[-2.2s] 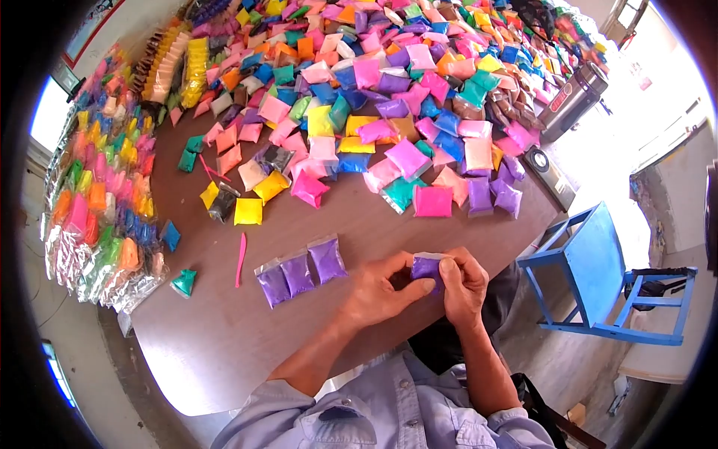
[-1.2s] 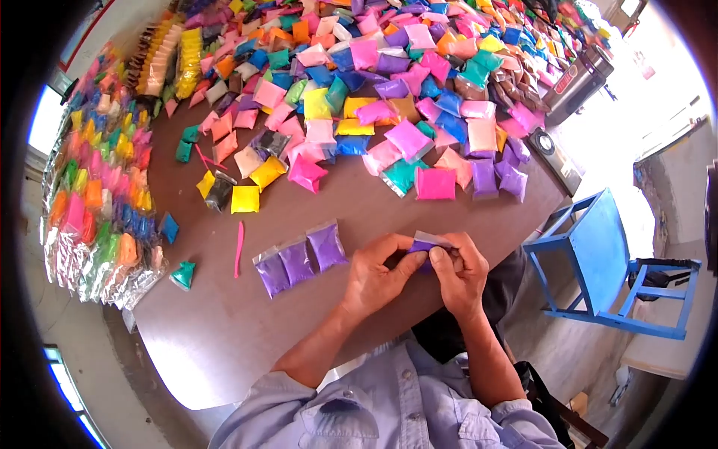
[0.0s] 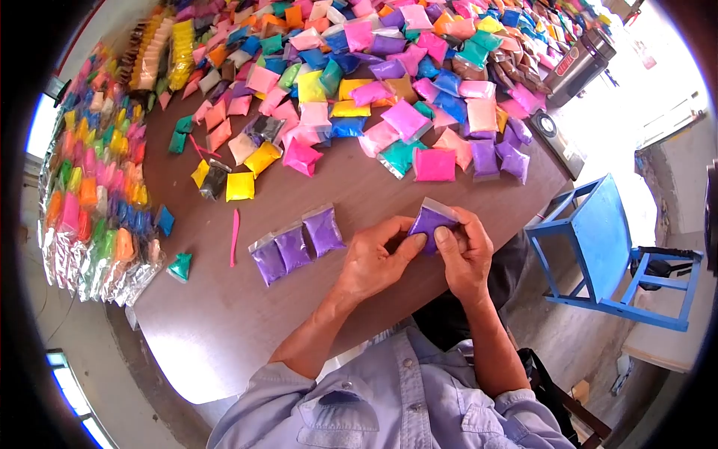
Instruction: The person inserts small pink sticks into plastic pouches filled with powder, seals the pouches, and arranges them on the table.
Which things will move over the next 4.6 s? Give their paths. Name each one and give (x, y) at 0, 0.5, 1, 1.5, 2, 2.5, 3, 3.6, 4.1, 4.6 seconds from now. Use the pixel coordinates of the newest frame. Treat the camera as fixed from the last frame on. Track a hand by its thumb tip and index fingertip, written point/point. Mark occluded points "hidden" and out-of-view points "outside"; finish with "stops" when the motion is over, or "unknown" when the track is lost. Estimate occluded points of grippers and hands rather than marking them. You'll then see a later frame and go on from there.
purple powder pouch: (432, 223) (431, 220) (411, 241) (419, 253) (417, 255) (428, 258) (430, 260) (434, 263) stops
small pink stick: (234, 237) (234, 237) (234, 237) (239, 226) (241, 225) (383, 254) (428, 256) (455, 253) (458, 259) (445, 260)
left hand: (420, 238)/(419, 227) (418, 236)/(417, 222) (275, 235)/(266, 232) (234, 234)/(226, 235) (233, 233)/(229, 236) (354, 263)/(350, 253) (400, 253)/(395, 250) (423, 248)/(417, 245) (425, 257)/(419, 255) (411, 259)/(405, 258)
right hand: (436, 232)/(440, 209) (434, 232)/(443, 205) (422, 239)/(426, 216) (428, 256)/(438, 229) (420, 282)/(423, 261) (433, 286)/(435, 275) (434, 288)/(437, 279) (436, 289)/(436, 278) (436, 289)/(439, 279) (439, 290)/(442, 281)

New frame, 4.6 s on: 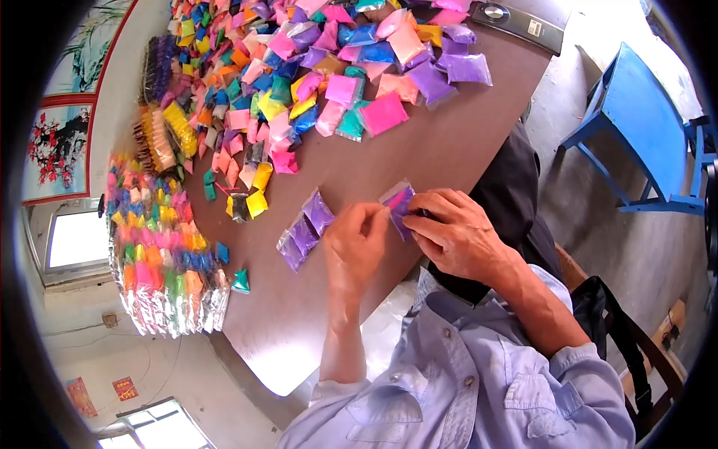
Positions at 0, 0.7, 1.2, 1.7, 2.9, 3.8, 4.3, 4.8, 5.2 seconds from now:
small pink stick: (395, 202) (400, 212) (386, 199) (383, 215) (380, 214) (376, 196) (385, 193) (370, 178) (244, 221)
left hand: (383, 211)/(377, 212) (392, 222)/(387, 222) (377, 208)/(371, 209) (375, 229)/(370, 230) (374, 223)/(369, 221) (367, 202)/(363, 201) (378, 198)/(374, 195) (365, 186)/(363, 184) (244, 228)/(246, 230)
right hand: (419, 233)/(414, 224) (411, 231)/(412, 215) (411, 225)/(410, 211) (414, 214)/(407, 201) (403, 236)/(399, 219) (418, 230)/(405, 218) (418, 231)/(405, 219) (419, 228)/(405, 216) (410, 221)/(403, 215)

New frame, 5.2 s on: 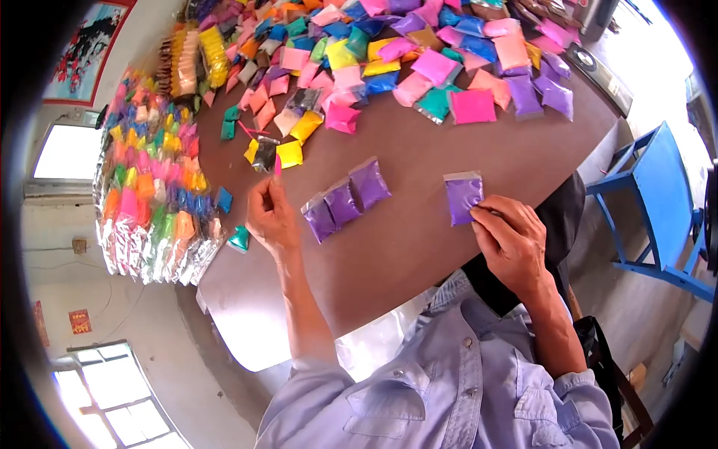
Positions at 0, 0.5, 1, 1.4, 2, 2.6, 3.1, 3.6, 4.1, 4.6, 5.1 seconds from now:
purple powder pouch: (463, 198) (335, 214) (316, 218) stops
purple powder pouch: hidden hidden hidden (256, 79) (256, 79) (256, 79) (256, 79) (256, 79) (253, 79) (266, 52) (314, 36)
left hand: (273, 177)/(273, 181) (267, 191)/(267, 193) (265, 188)/(268, 191) (267, 189)/(269, 193) stops
right hand: (481, 221)/(481, 213) (353, 234)/(339, 226) (329, 234)/(315, 227) (329, 235)/(315, 227) (328, 228)/(316, 222) (337, 168)/(326, 159) (281, 92)/(277, 88) (266, 74)/(261, 70) (255, 85)/(252, 85) (264, 57)/(269, 49) (309, 34)/(316, 21)

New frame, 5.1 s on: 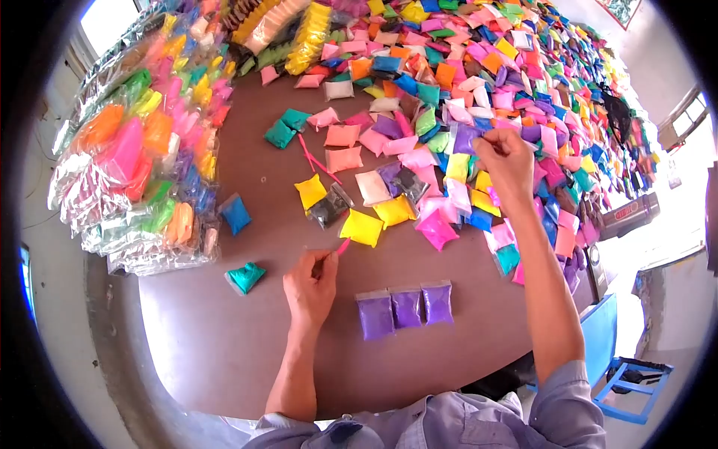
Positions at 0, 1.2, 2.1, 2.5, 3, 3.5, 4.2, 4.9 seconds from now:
small pink stick: (342, 248) (336, 247) (330, 265) stops
purple powder pouch: (466, 139) (503, 302) (499, 313) (498, 314) (508, 308) (518, 311) (516, 328) (514, 324)
purple powder pouch: (392, 178) (392, 178) (393, 176) (384, 172) (407, 182) (477, 271) stops
left hand: (332, 255)/(328, 256) (329, 258)/(323, 255) (402, 176)/(390, 161) (397, 187)/(384, 169) (421, 201)/(415, 187) (499, 338)/(490, 319) (519, 327)/(510, 325) (513, 334)/(506, 331)
right hand: (474, 142)/(481, 132) (512, 310)/(514, 293) (504, 320)/(509, 309) (504, 320)/(509, 309) (513, 316)/(514, 305) (524, 320)/(527, 310) (528, 316)/(520, 316) (526, 319)/(519, 322)

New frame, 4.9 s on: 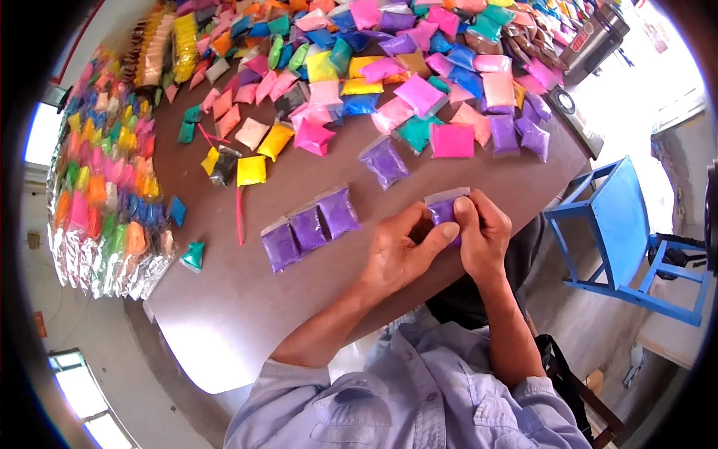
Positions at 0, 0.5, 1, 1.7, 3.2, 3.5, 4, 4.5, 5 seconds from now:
purple powder pouch: (447, 211) (438, 220) (441, 211) (449, 206) (440, 228) (436, 224) (440, 215) (451, 207) (449, 207)
left hand: (447, 225)/(440, 223) (437, 217)/(427, 222) (444, 227)/(438, 228) (443, 231)/(440, 228) (439, 221)/(431, 225) (430, 216)/(428, 220) (440, 225)/(436, 221) (449, 236)/(442, 228) (445, 226)/(434, 229)
right hand: (457, 200)/(454, 207) (450, 200)/(448, 214) (456, 197)/(443, 211) (462, 196)/(453, 210) (454, 204)/(448, 209) (447, 204)/(437, 210) (455, 201)/(445, 205) (466, 197)/(455, 204) (463, 202)/(452, 204)

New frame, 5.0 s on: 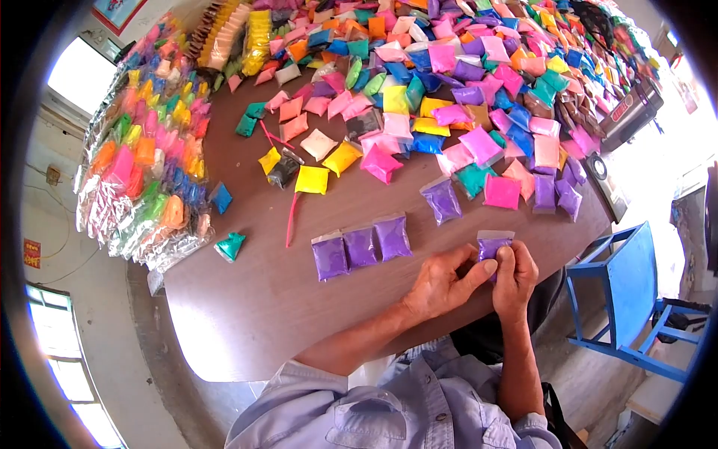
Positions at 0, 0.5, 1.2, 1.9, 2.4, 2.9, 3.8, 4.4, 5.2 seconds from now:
purple powder pouch: (492, 249) (490, 253) (483, 266) (481, 269) (488, 261) (487, 254) (481, 245) (477, 252) (478, 265)
left hand: (488, 265)/(476, 267) (486, 265)/(474, 267) (479, 261)/(477, 260) (480, 260)/(480, 257) (487, 263)/(478, 260) (482, 261)/(473, 262) (482, 258)/(476, 260) (479, 255)/(482, 246) (478, 256)/(475, 255)
right hand: (505, 246)/(494, 247) (502, 245)/(494, 251) (498, 248)/(496, 260) (496, 249)/(491, 254) (503, 246)/(498, 260) (500, 246)/(491, 244) (495, 248)/(490, 244) stops

